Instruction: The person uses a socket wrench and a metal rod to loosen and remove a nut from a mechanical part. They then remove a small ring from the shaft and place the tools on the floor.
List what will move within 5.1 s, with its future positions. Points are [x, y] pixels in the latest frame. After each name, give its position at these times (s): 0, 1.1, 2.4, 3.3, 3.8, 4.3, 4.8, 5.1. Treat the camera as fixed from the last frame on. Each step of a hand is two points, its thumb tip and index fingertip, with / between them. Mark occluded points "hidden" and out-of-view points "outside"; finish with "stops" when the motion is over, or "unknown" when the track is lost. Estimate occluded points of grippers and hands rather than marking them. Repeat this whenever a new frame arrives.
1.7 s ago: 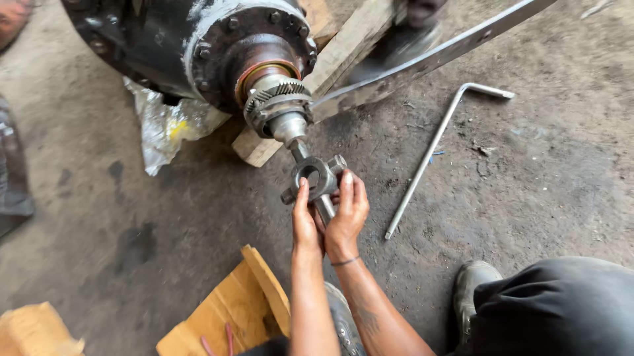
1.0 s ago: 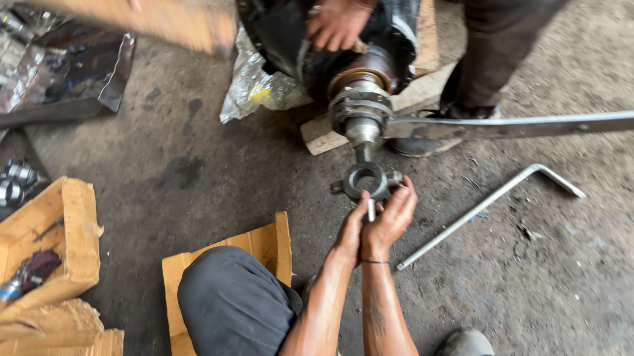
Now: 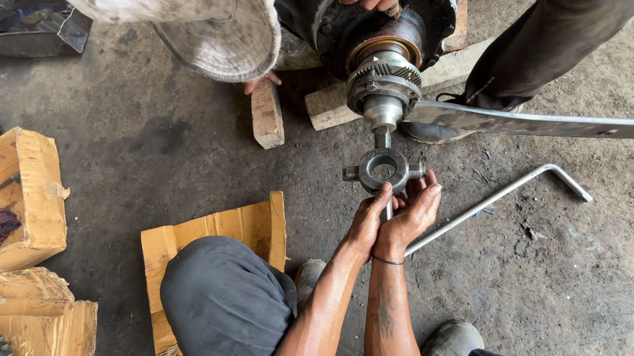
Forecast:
cross-shaped metal socket wrench with ring center: [382, 166] [382, 168] [375, 166] [369, 162] [371, 165] [381, 168] [388, 166] [388, 165]
left hand: [384, 185]/[398, 208] [381, 185]/[393, 208] [370, 187]/[382, 207] [356, 184]/[378, 193] [361, 183]/[382, 197] [382, 186]/[396, 208] [393, 184]/[403, 210] [393, 184]/[404, 209]
right hand: [437, 189]/[425, 171] [433, 189]/[423, 172] [425, 189]/[418, 174] [409, 185]/[407, 173] [413, 186]/[410, 173] [438, 193]/[425, 174] [450, 191]/[431, 172] [451, 191]/[432, 171]

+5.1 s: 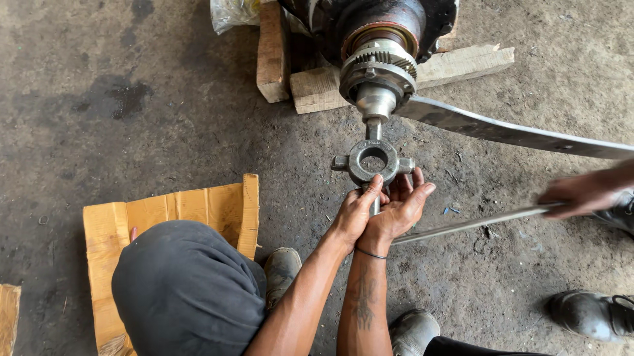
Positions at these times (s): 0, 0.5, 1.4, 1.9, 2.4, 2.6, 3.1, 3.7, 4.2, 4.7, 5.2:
cross-shaped metal socket wrench with ring center: [373, 158] [372, 159] [375, 159] [374, 163] [373, 161] [371, 160] [367, 163] [368, 164] [358, 162] [361, 164] [366, 160]
left hand: [376, 178]/[383, 203] [373, 177]/[382, 203] [385, 181]/[390, 199] [383, 188]/[391, 202] [389, 187]/[380, 208] [366, 198]/[343, 184] [362, 153]/[329, 172] [382, 154]/[357, 158] [358, 154]/[326, 164] [345, 156]/[338, 173] [348, 148]/[325, 170]
right hand: [433, 189]/[414, 168] [431, 189]/[412, 168] [436, 195]/[414, 172] [434, 202]/[409, 179] [430, 201]/[401, 177] [423, 199]/[395, 174] [412, 197]/[384, 171] [391, 175]/[363, 167] [372, 182]/[361, 176] [360, 182]/[372, 174] [372, 176]/[376, 171]

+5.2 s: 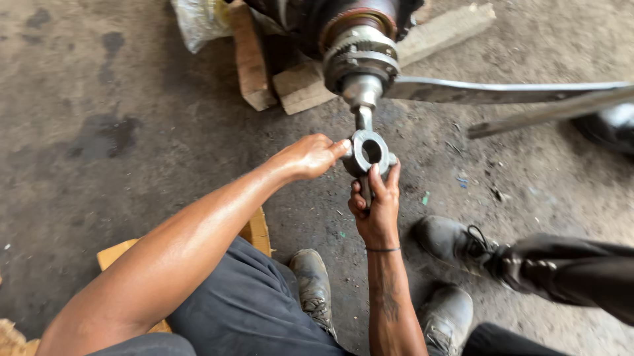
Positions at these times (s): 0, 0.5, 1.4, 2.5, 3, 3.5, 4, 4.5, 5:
left hand: [346, 142]/[327, 168] [342, 155]/[337, 176] [347, 142]/[334, 169] [366, 139]/[339, 155] [364, 137]/[340, 155] [368, 140]/[343, 154] [382, 137]/[357, 144] [372, 133]/[354, 144] [339, 139]/[337, 163]
right hand: [375, 165]/[378, 159] [373, 177]/[404, 158] [400, 165]/[374, 166] [394, 158]/[358, 170] [394, 156]/[359, 166] [392, 160]/[357, 166] [387, 161]/[358, 168] [386, 159]/[356, 168] [366, 164]/[350, 179]

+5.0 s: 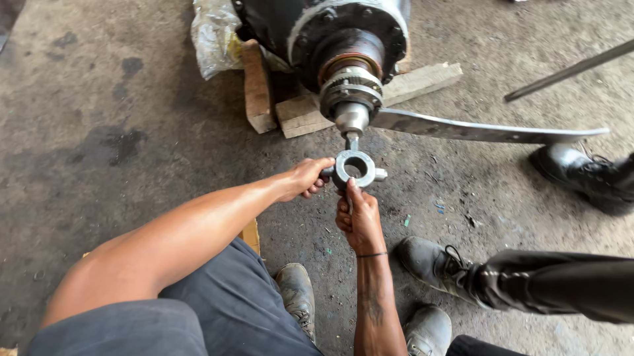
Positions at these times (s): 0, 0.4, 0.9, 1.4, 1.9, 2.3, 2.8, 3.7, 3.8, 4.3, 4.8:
cross-shaped metal socket wrench with ring center: [354, 166] [358, 166] [358, 166] [358, 165] [358, 166] [357, 165] [359, 168] [371, 159] [368, 158] [368, 160] [365, 163]
left hand: [331, 159]/[328, 180] [337, 156]/[329, 187] [335, 152]/[325, 182] [335, 152]/[324, 182] [336, 154]/[325, 182] [337, 154]/[328, 183] [348, 157]/[328, 181] [374, 151]/[353, 161] [372, 150]/[353, 165] [381, 151]/[352, 148] [376, 155]/[357, 149]
right hand: [354, 180]/[340, 194] [356, 178]/[354, 192] [389, 176]/[360, 185] [386, 175]/[357, 185] [385, 175]/[357, 183] [385, 175]/[357, 183] [387, 179]/[357, 185] [388, 163]/[360, 169] [394, 160]/[364, 165] [392, 162]/[357, 166] [382, 165]/[365, 178]

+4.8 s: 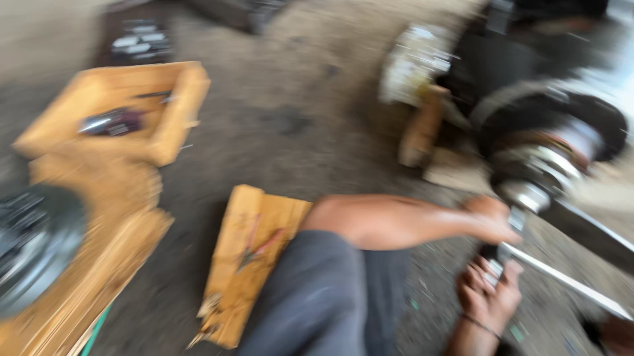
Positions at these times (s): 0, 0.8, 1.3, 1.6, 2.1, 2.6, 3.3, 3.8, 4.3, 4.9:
cross-shaped metal socket wrench with ring center: [503, 245] [478, 241] [475, 238] [474, 231] [474, 235] [474, 234] [471, 236] [461, 241] stops
left hand: [528, 245]/[504, 227] [490, 238]/[467, 227] [489, 240]/[458, 224] [489, 237]/[459, 216] [492, 237]/[456, 218] [489, 239]/[453, 223] [485, 233]/[444, 224] [468, 229]/[436, 225] [466, 226]/[430, 223] [465, 228]/[429, 224]
right hand: [521, 258]/[493, 259] [490, 261]/[467, 257] [486, 260]/[462, 263] [483, 246]/[450, 251] [483, 255]/[458, 257] [486, 254]/[459, 255] [478, 254]/[454, 257] [468, 258]/[445, 271] stops

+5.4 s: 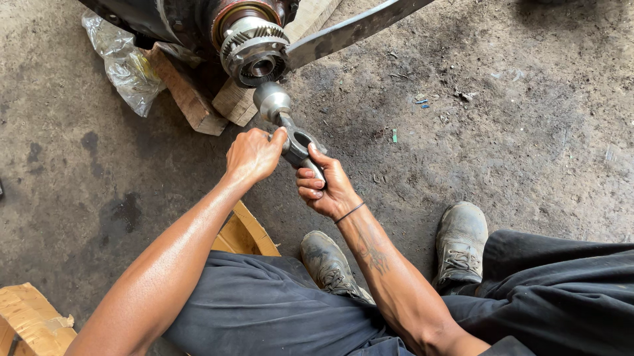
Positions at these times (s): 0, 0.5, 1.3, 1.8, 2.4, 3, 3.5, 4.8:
cross-shaped metal socket wrench with ring center: [293, 140] [300, 140] [304, 137] [305, 136] [305, 137] [310, 136] [310, 134] [297, 127]
left hand: [284, 130]/[269, 157] [288, 127]/[274, 148] [294, 124]/[287, 146] [296, 124]/[288, 146] [296, 124]/[289, 146] [302, 118]/[296, 141] [302, 115]/[296, 139] [272, 127]/[265, 158]
right hand: [314, 143]/[309, 166] [319, 141]/[311, 161] [326, 133]/[306, 154] [326, 134]/[305, 154] [327, 134]/[307, 155] [330, 132]/[312, 151] [329, 129]/[310, 150] [303, 142]/[307, 157]

